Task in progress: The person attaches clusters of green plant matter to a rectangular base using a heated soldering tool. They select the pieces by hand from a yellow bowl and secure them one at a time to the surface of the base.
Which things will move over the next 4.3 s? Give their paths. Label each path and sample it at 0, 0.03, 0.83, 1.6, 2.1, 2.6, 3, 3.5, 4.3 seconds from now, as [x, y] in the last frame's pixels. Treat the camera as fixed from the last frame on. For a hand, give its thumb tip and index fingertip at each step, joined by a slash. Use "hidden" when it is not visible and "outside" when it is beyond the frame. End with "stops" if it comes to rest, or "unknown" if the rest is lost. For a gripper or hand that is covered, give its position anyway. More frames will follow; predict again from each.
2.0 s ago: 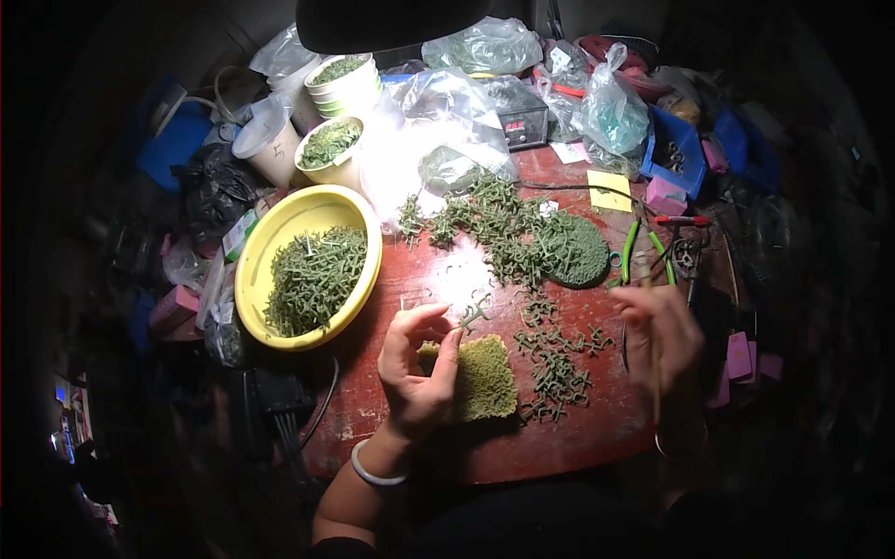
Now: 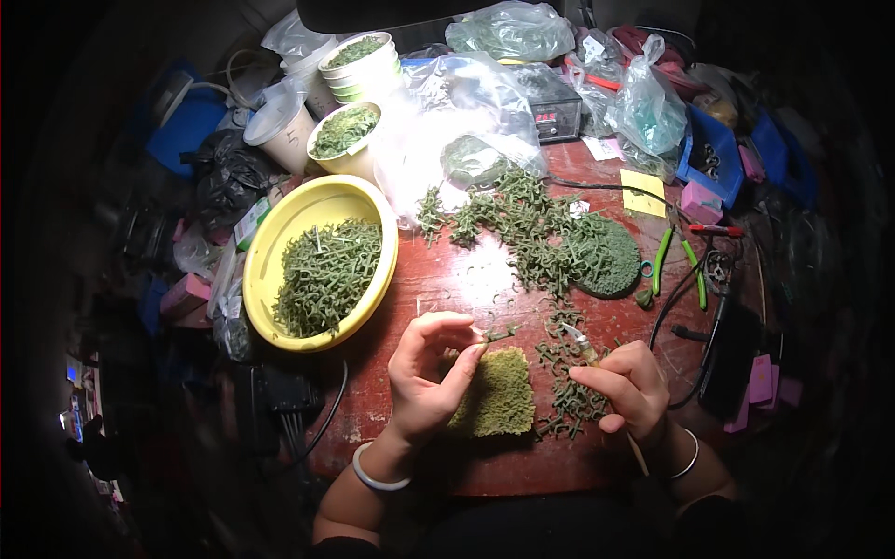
wooden-handled craft knife: [607, 394] [607, 393] [610, 426] [584, 426] [583, 424] [585, 423] [585, 424] [584, 422] [612, 418]
small green sprig: [498, 334] [499, 334] [510, 346] stops
left hand: [479, 351]/[465, 319] [480, 351]/[465, 318] [489, 358]/[479, 343] [488, 356]/[478, 347] stops
right hand: [578, 426]/[575, 371] [577, 421]/[576, 372] [575, 421]/[566, 400] [555, 422]/[549, 396] [555, 422]/[549, 395] [558, 420]/[552, 393] [557, 423]/[550, 396] [557, 418]/[550, 393] [590, 403]/[581, 384]

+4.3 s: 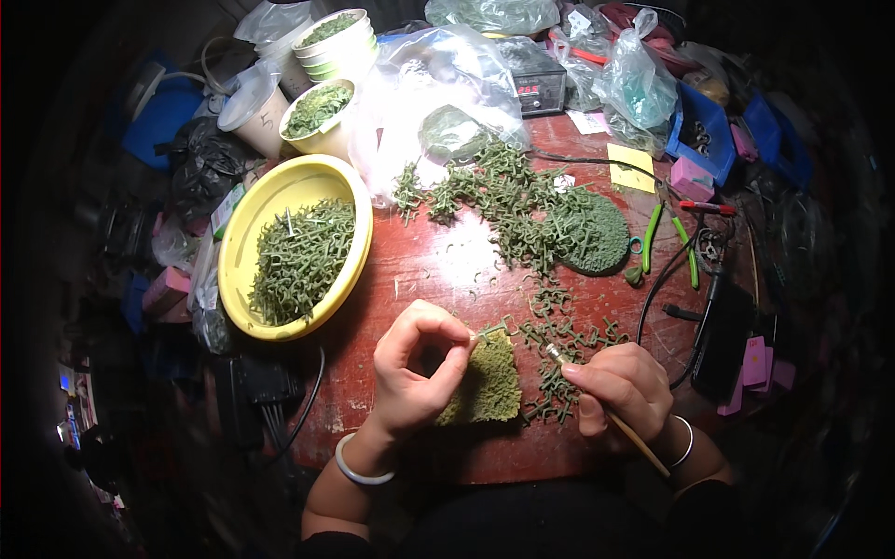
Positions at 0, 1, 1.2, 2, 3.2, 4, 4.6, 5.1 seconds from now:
wooden-handled craft knife: [603, 404] [597, 412] [594, 411] [567, 408] [589, 411] [581, 424] [576, 418] [596, 393]
small green sprig: [492, 328] [492, 333] [492, 334] [497, 347] [341, 277] hidden hidden hidden
left hand: [464, 344]/[460, 336] [466, 352]/[462, 340] [466, 352]/[463, 341] [475, 367]/[473, 352] [338, 305]/[314, 307] [280, 276]/[267, 275] [419, 320]/[405, 319] [488, 335]/[482, 324]
right hand: [579, 388]/[569, 369] [578, 389]/[565, 374] [565, 402]/[560, 379] [551, 406]/[536, 381] [566, 402]/[559, 380] [560, 409]/[552, 387] [555, 409]/[549, 389] [574, 369]/[566, 348]

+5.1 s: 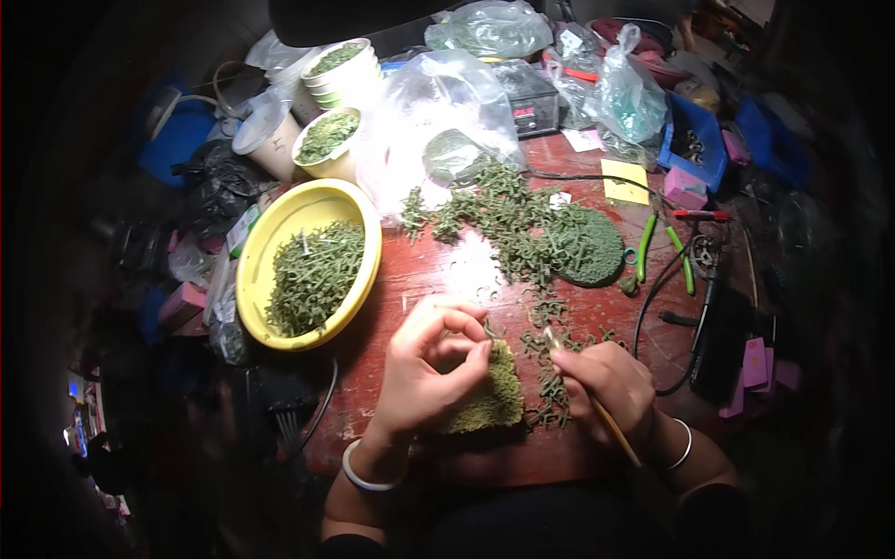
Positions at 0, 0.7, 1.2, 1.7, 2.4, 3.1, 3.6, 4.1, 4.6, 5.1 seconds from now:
wooden-handled craft knife: [590, 395] [584, 371] [601, 392] [599, 402] [610, 400] [615, 398] [603, 413] [581, 407] [570, 394] [595, 399]
small green sprig: [489, 333] [531, 365] [517, 347] [525, 362] [524, 364] [532, 373] [523, 374] [515, 367] [507, 359] [499, 351]
left hand: [488, 344]/[482, 334] [524, 383]/[516, 348] [509, 364]/[507, 323] [516, 375]/[518, 347] [515, 374]/[517, 353] [523, 383]/[521, 366] [519, 384]/[515, 361] [475, 369]/[469, 353] [493, 365]/[492, 337] [502, 368]/[509, 337]
right hand: [569, 374]/[559, 354] [553, 367]/[552, 354] [572, 380]/[559, 364] [566, 388]/[554, 374] [569, 390]/[555, 380] [571, 392]/[558, 381] [561, 398]/[550, 391] [539, 401]/[536, 393] [530, 377]/[529, 345] [563, 385]/[557, 354]

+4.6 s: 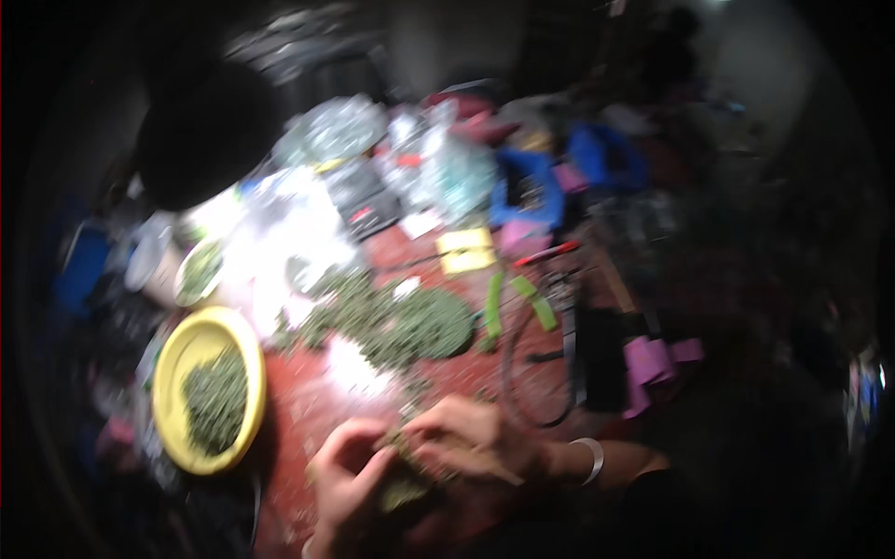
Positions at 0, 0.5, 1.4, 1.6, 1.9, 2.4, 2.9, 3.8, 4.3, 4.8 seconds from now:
wooden-handled craft knife: [464, 456] [483, 454] [494, 449] [486, 464] [491, 457] [492, 460] [495, 455] [501, 443] [493, 455] [498, 454]
left hand: [391, 450]/[382, 427] [398, 450]/[395, 424] [402, 452]/[399, 424] [400, 451]/[399, 426] [396, 451]/[397, 429] [396, 453]/[395, 437] [406, 454]/[404, 432] [410, 454]/[406, 422] [413, 455]/[402, 439] [406, 452]/[397, 429]
right hand: [424, 452]/[412, 426] [454, 450]/[435, 428] [454, 447]/[438, 432] [447, 461]/[430, 447] [450, 455]/[435, 438] [453, 466]/[439, 447] [459, 459]/[448, 444] [466, 443]/[456, 431] [461, 456]/[446, 448] [463, 454]/[449, 445]

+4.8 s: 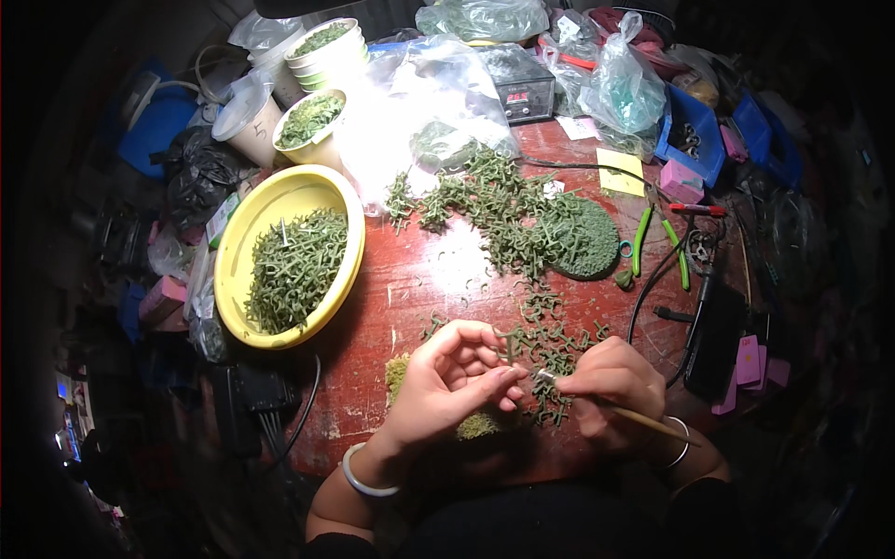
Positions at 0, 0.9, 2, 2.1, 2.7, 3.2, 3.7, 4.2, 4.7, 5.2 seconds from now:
wooden-handled craft knife: [608, 405] [595, 409] [601, 410] [601, 410] [600, 411] [576, 339] [580, 336] [565, 354] stops
small green sprig: [506, 349] [480, 344] [490, 357] [490, 357] [487, 363] hidden hidden hidden hidden hidden
left hand: [504, 369]/[501, 339] [494, 372]/[496, 339] [505, 378]/[508, 354] [503, 380]/[509, 354] [504, 384]/[507, 360] [459, 339]/[462, 348] [460, 335]/[458, 335] [471, 343]/[472, 341] [474, 346]/[473, 343] [480, 350]/[476, 342]
right hand: [569, 392]/[563, 378] [556, 393]/[550, 375] [570, 399]/[555, 387] [571, 399]/[554, 387] [573, 401]/[557, 397] [555, 334]/[555, 316] [562, 333]/[559, 315] [539, 363]/[543, 335] stops

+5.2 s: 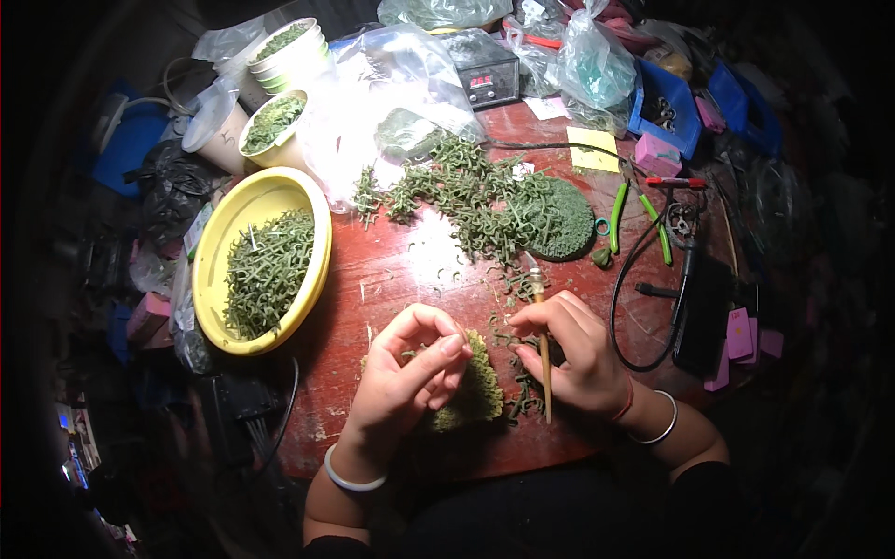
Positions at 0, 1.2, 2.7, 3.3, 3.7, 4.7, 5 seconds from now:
wooden-handled craft knife: [543, 338] [587, 372] hidden [604, 381] stops
small green sprig: hidden [496, 350] [498, 364] stops
left hand: [452, 341]/[449, 333] [480, 365]/[483, 346] [479, 373]/[493, 356] stops
right hand: [522, 350]/[520, 321] [568, 380]/[546, 336] unknown

